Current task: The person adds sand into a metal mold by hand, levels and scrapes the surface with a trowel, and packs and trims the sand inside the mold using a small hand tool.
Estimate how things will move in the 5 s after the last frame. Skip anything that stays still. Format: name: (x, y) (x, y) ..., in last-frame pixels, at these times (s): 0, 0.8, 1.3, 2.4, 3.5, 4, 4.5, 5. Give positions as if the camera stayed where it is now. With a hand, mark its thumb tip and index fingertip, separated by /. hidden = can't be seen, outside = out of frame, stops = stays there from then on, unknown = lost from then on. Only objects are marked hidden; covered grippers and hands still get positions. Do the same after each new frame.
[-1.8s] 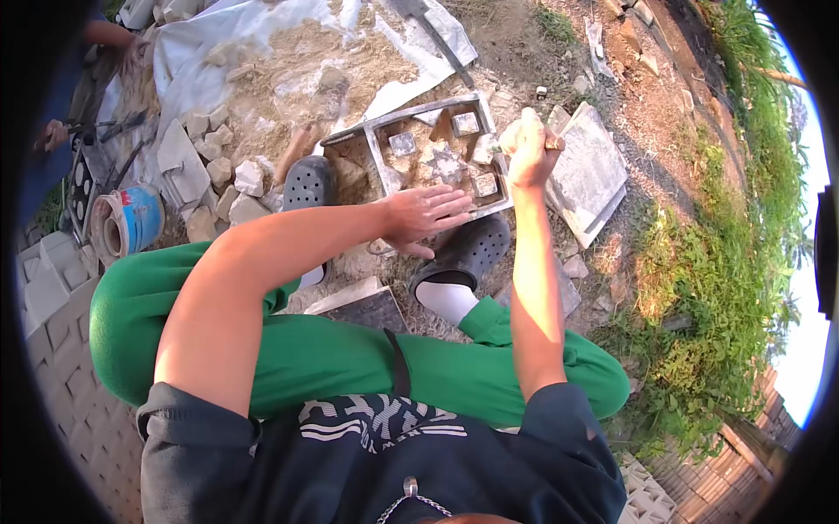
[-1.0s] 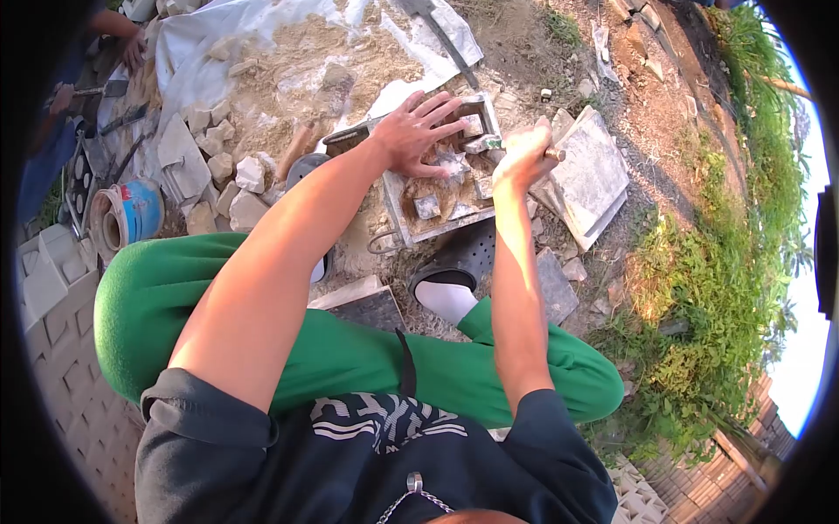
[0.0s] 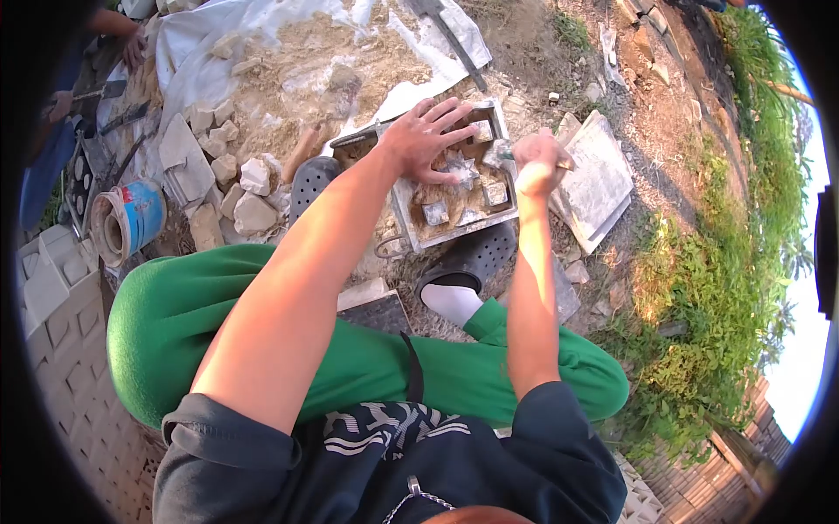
small hammer with green-banded wooden handle: (522, 156) (531, 164) (522, 168) (554, 193) (558, 201) (553, 210) (547, 212) (553, 239)
right hand: (550, 128)/(534, 160) (566, 138)/(556, 169) (560, 141)/(547, 169) (567, 170)/(550, 192) (582, 181)/(558, 199) (579, 192)/(555, 208) (580, 192)/(558, 204) (594, 226)/(566, 240)

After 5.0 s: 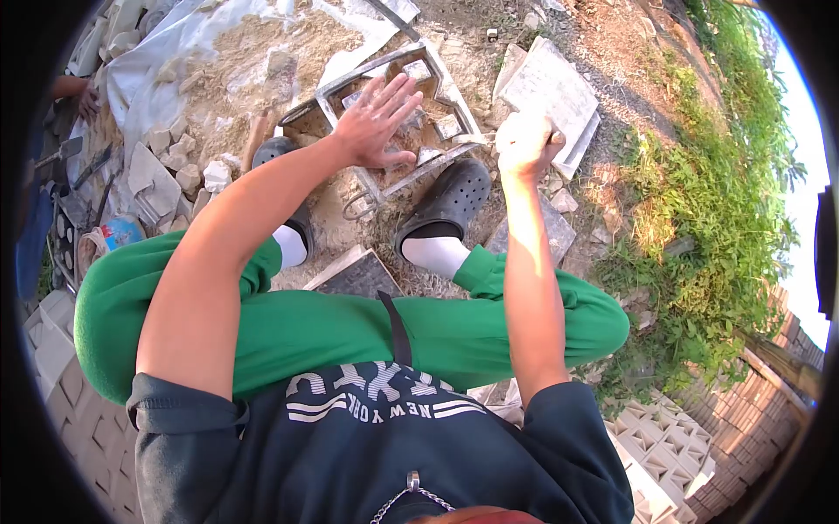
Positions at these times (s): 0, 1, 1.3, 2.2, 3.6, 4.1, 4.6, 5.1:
small hammer with green-banded wooden handle: (505, 139) (495, 128) (507, 132) (498, 144) (467, 143) (460, 132) (473, 133) (466, 138)
left hand: (414, 153)/(420, 92) (432, 176)/(416, 149) (430, 173)/(415, 145) (414, 163)/(427, 103) (415, 159)/(421, 96) stops
right hand: (544, 112)/(521, 139) (502, 99)/(495, 122) (514, 98)/(499, 124) (533, 124)/(509, 142) (480, 116)/(459, 137) (474, 116)/(460, 140) (494, 118)/(470, 137) (483, 114)/(461, 136)

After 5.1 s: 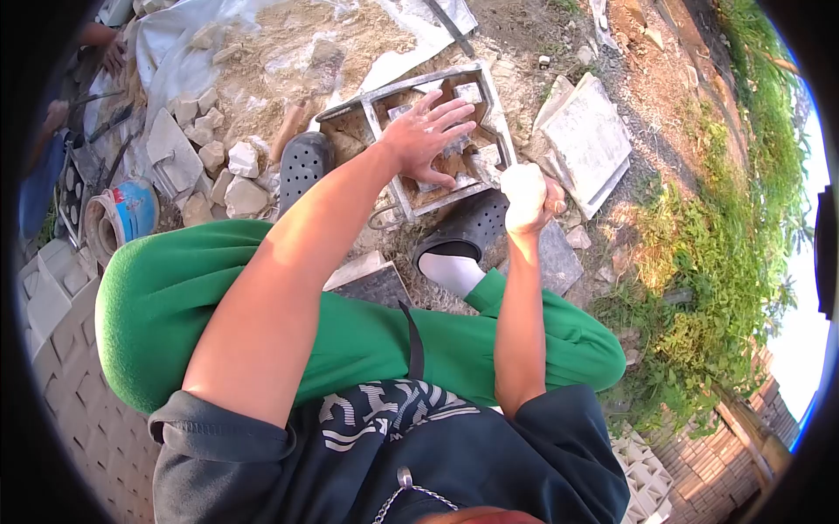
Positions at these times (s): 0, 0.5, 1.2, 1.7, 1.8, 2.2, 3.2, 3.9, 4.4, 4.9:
small hammer with green-banded wooden handle: (513, 186) (533, 182) (522, 142) (530, 142) (520, 137) (527, 146) (519, 142) (519, 148) (538, 151) (520, 122)
right hand: (535, 168)/(508, 181) (578, 167)/(557, 190) (546, 115)/(538, 146) (554, 110)/(544, 145) (540, 102)/(535, 138) (559, 121)/(542, 154) (550, 117)/(534, 148) (528, 122)/(517, 149) (569, 124)/(553, 156) (548, 96)/(530, 119)

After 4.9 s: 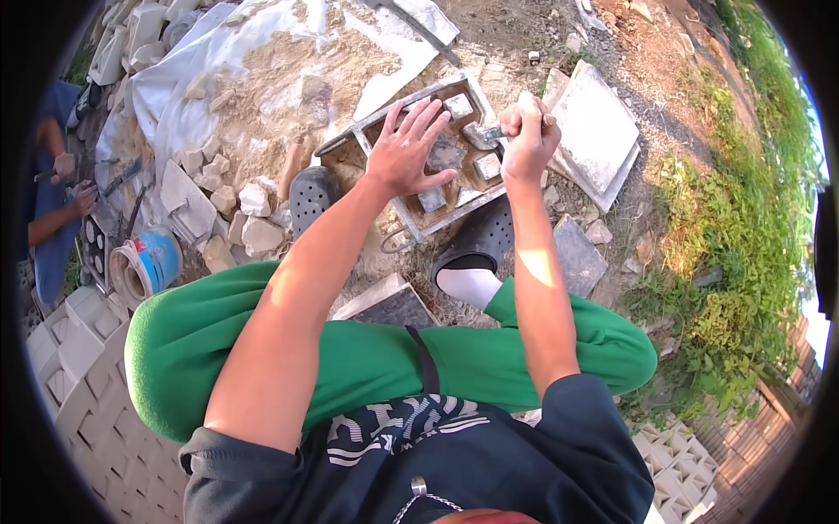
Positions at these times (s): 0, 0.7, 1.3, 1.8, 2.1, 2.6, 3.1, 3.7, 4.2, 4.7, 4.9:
right hand: (529, 97)/(515, 124) (517, 92)/(512, 125) (510, 103)/(509, 133) (499, 101)/(500, 132) (495, 107)/(500, 135) (518, 115)/(514, 143) (519, 116)/(510, 144) (522, 87)/(510, 110) (515, 103)/(519, 129) (542, 112)/(523, 134) (558, 111)/(545, 137)

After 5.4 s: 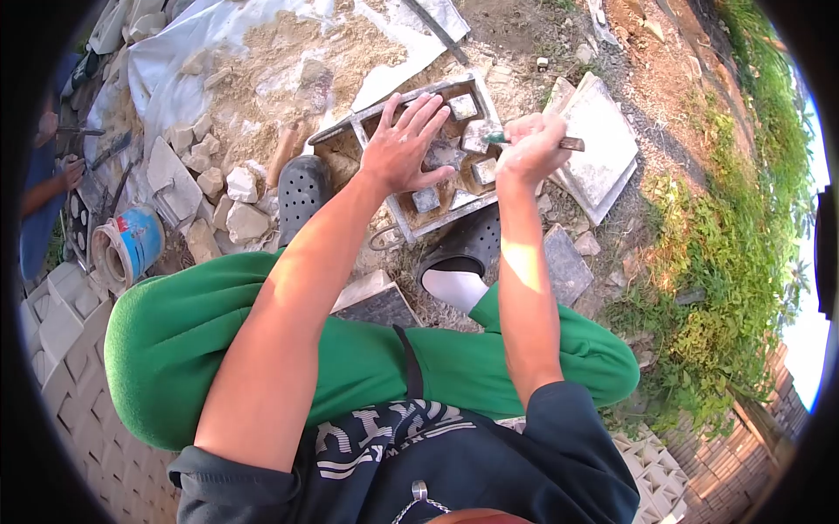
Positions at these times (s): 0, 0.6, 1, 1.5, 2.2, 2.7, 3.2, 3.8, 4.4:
small hammer with green-banded wooden handle: (516, 139) (525, 149) (512, 148) (522, 146) (514, 144) (501, 147) (509, 195) (500, 194) (512, 201)
right hand: (551, 112)/(538, 137) (539, 121)/(534, 151) (517, 134)/(522, 161) (535, 125)/(537, 157) (544, 110)/(539, 143) (531, 118)/(524, 147) (550, 177)/(527, 205) (524, 179)/(509, 202) (532, 187)/(522, 216)

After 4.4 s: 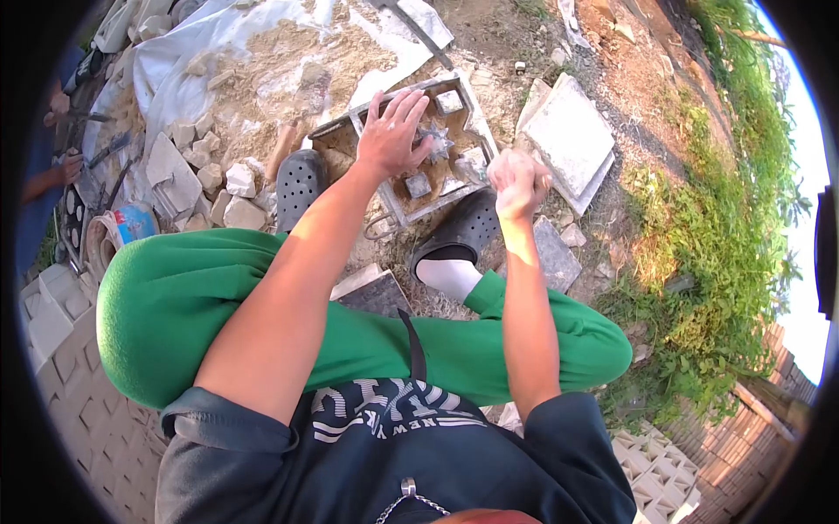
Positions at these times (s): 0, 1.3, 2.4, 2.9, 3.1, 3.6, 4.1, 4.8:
small hammer with green-banded wooden handle: (498, 170) (505, 177) (467, 173) (471, 172) (468, 176) (495, 174) (495, 142) (519, 134)
left hand: (430, 134)/(423, 94) (429, 140)/(425, 100) (431, 142)/(429, 102) (404, 121)/(396, 90) stops
right hand: (515, 156)/(508, 184) (538, 162)/(529, 189) (481, 160)/(488, 187) (478, 155)/(485, 179) (475, 157)/(482, 182) (505, 161)/(507, 188) (522, 106)/(506, 136) (536, 94)/(529, 132)

